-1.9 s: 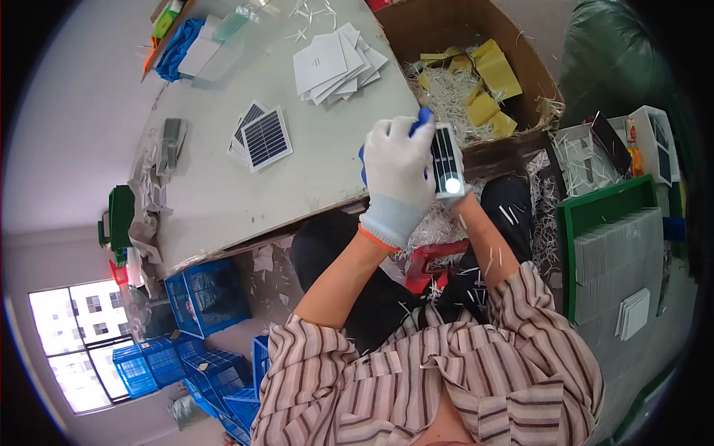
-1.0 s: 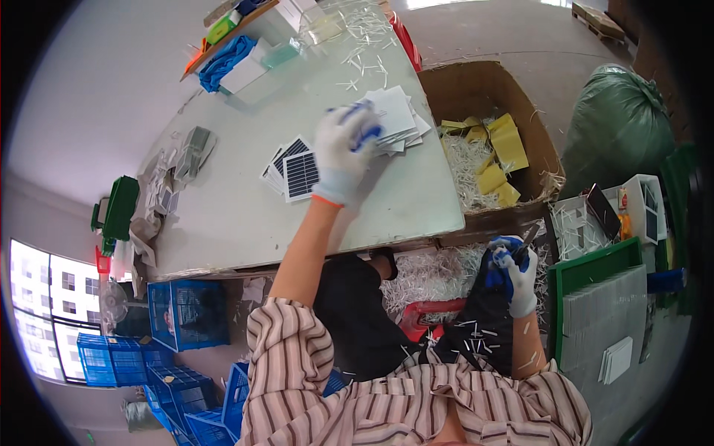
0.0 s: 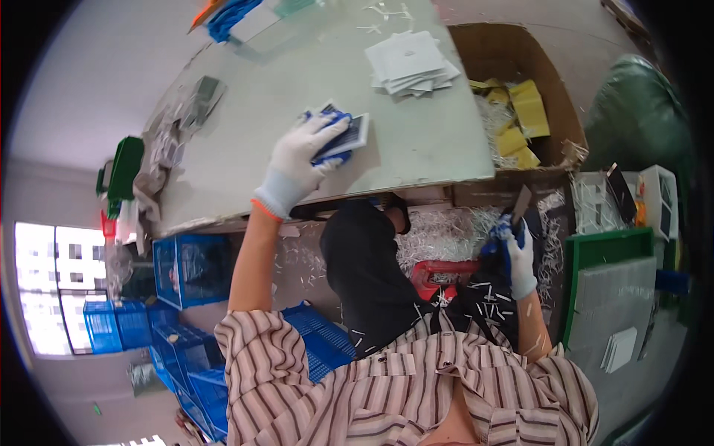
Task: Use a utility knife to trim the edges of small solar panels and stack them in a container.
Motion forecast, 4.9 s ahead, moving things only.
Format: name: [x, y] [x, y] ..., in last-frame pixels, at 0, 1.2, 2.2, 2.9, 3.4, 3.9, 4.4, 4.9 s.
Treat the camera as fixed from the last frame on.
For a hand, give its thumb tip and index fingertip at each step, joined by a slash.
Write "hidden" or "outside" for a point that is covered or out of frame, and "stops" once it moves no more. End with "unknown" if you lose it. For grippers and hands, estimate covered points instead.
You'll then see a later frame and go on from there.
utility knife: [519, 209] [504, 196] [494, 215] [500, 168] [500, 202] [500, 178] [494, 218] hidden
small white-edged solar panel: [341, 136] [492, 156] [487, 161] [484, 161] [489, 165] [478, 160] [481, 165] [487, 165]
left hand: [340, 161]/[346, 121] [482, 153]/[482, 117] [475, 151]/[482, 120] [470, 158]/[477, 127] [476, 158]/[483, 129] [465, 157]/[472, 123] [469, 157]/[485, 126] [479, 160]/[492, 127]
right hand: [503, 229]/[502, 221] [477, 196]/[492, 179] [468, 222]/[475, 206] [479, 182]/[478, 175] [475, 201]/[490, 188] [477, 186]/[475, 177] [462, 231]/[466, 215] [465, 152]/[463, 149]

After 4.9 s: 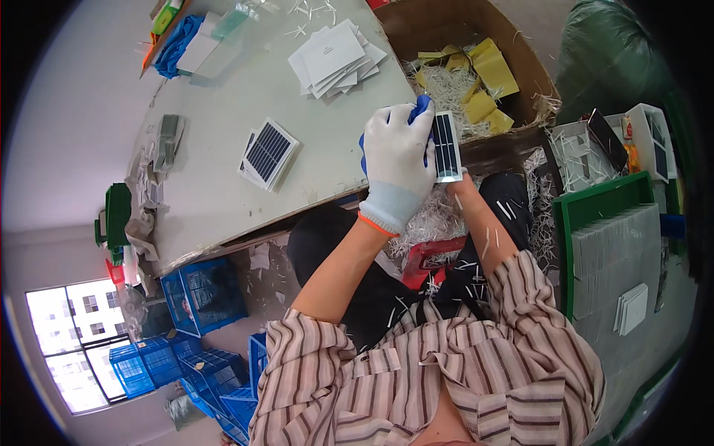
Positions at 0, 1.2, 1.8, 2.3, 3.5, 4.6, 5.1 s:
utility knife: hidden [503, 166] [504, 164] [472, 152] [473, 192] [418, 97] [464, 155]
small white-edged solar panel: [434, 148] [323, 53] stops
small white-edged solar panel: [269, 151] [275, 152] [337, 146] [437, 148] [436, 141] [443, 156] [432, 154]
small white-edged solar panel: hidden hidden [313, 134] [326, 149] stops
left hand: [427, 143]/[433, 104] [289, 176]/[265, 130] [343, 174]/[342, 151] [431, 170]/[440, 136] [435, 135]/[430, 100] [434, 151]/[448, 113] [422, 140]/[429, 111]
right hand: [422, 134]/[419, 131] [491, 182]/[482, 181] [493, 177]/[481, 170] [452, 172]/[454, 163] [438, 207]/[442, 197] [444, 116]/[415, 112] [435, 174]/[435, 168]

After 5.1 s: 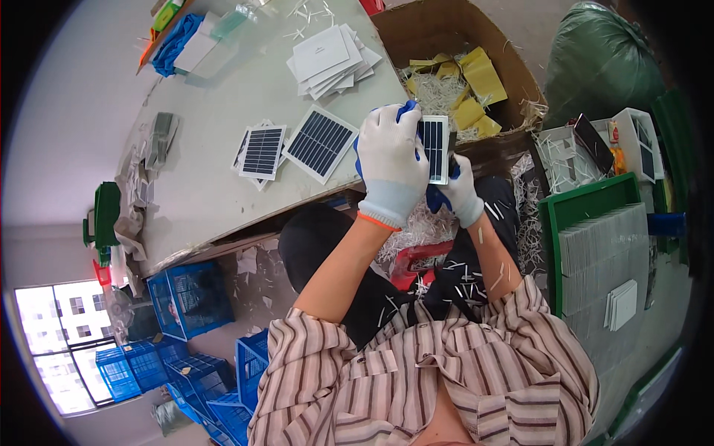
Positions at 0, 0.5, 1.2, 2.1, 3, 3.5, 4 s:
utility knife: [452, 154] [458, 156] [451, 175] [483, 149] [463, 167] [463, 150] [477, 141]
left hand: [411, 137]/[419, 110] [422, 142]/[422, 107] [406, 141]/[419, 109] [417, 143]/[421, 107] [422, 136]/[438, 108] [422, 139]/[426, 108] [418, 137]/[418, 103]
right hand: [424, 172]/[424, 166] [418, 159]/[431, 145] [422, 191]/[422, 186] [463, 170]/[453, 173] [432, 187]/[432, 183] [418, 155]/[433, 140] [455, 154]/[447, 148]

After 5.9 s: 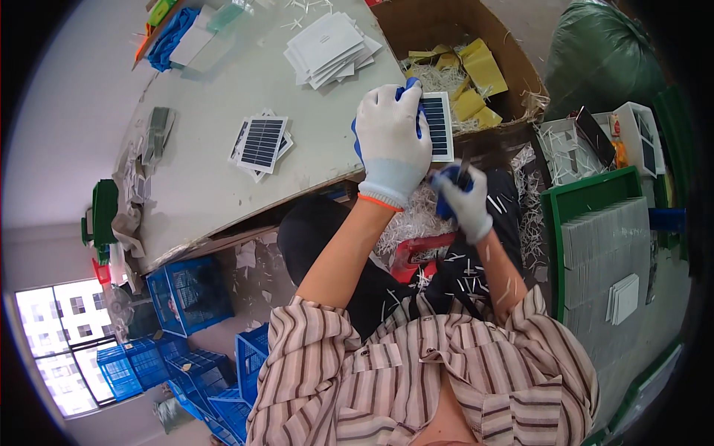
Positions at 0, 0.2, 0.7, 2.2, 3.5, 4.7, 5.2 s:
utility knife: [464, 171] [463, 131] [457, 152] hidden [436, 94] [452, 98] [508, 157]
small white-edged solar panel: [424, 127] [426, 128] [423, 127] [436, 138] [431, 138] [420, 134] [330, 33]
left hand: [414, 113]/[419, 90] [420, 113]/[422, 90] [418, 122]/[415, 87] [424, 134]/[431, 99] [419, 133]/[417, 93] [423, 130]/[424, 89] [331, 53]/[331, 30]
right hand: [429, 193]/[433, 192] [437, 148]/[438, 148] [432, 152]/[441, 131] [410, 126]/[405, 114] [439, 121]/[416, 117] [440, 116]/[434, 110] [480, 166]/[473, 159]

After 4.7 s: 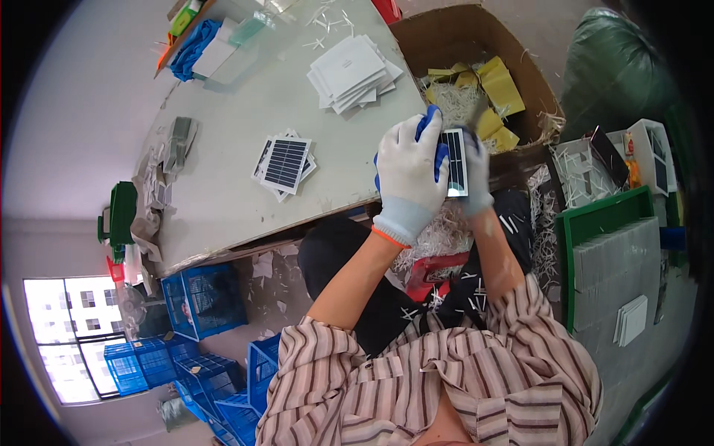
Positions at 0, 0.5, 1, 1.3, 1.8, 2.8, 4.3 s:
utility knife: [474, 123] [527, 185] [506, 184] [510, 183] [481, 173] hidden hidden
small white-edged solar panel: [443, 163] [358, 58] [345, 64] stops
small white-edged solar panel: [286, 163] [286, 163] [292, 158] [283, 162] [436, 161] [454, 153] [449, 166]
left hand: [445, 157]/[447, 117] [358, 79]/[357, 56] [304, 176]/[278, 145] [290, 181]/[288, 153] [440, 191]/[439, 157] [443, 153]/[442, 118] [443, 144]/[443, 117]
right hand: [462, 140]/[456, 134] [499, 194]/[493, 186] [490, 201]/[482, 194] [496, 200]/[488, 198] [456, 188]/[462, 186] [446, 159]/[445, 146] [438, 232]/[440, 218]

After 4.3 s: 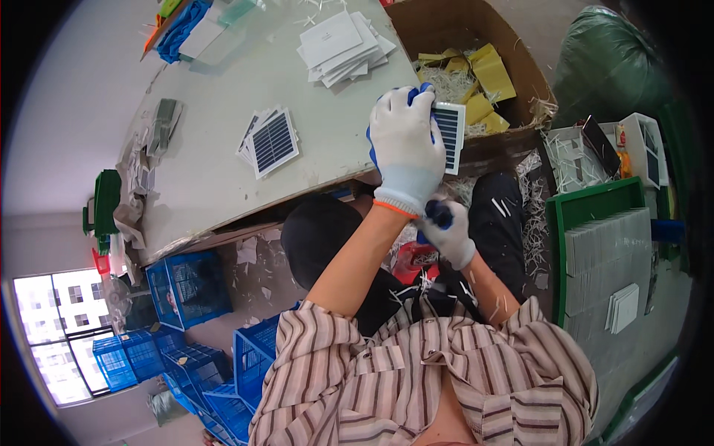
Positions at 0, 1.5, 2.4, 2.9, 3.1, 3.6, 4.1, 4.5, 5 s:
utility knife: hidden [466, 163] [448, 178] [468, 155] [482, 154] [526, 155] [511, 156] [487, 156] [470, 127]
small white-edged solar panel: [437, 137] [432, 134] [425, 131] [435, 128] [437, 129] [402, 75] [324, 44] stops
small white-edged solar panel: [273, 143] [273, 143] [273, 143] [273, 143] [273, 143] [273, 143] [279, 134] [349, 118] [442, 127]
left hand: [430, 118]/[430, 91] [423, 130]/[426, 94] [418, 126]/[431, 95] [427, 125]/[425, 90] [430, 121]/[430, 86] [379, 94]/[387, 61] [304, 154]/[285, 97] [337, 152]/[348, 116] [427, 117]/[432, 90]
right hand: [425, 210]/[426, 196] [435, 174]/[449, 152] [421, 194]/[418, 185] [426, 148]/[439, 134] [421, 121]/[424, 111] [498, 162]/[486, 155] [492, 173]/[484, 166] [474, 164]/[467, 156] [443, 140]/[444, 140]

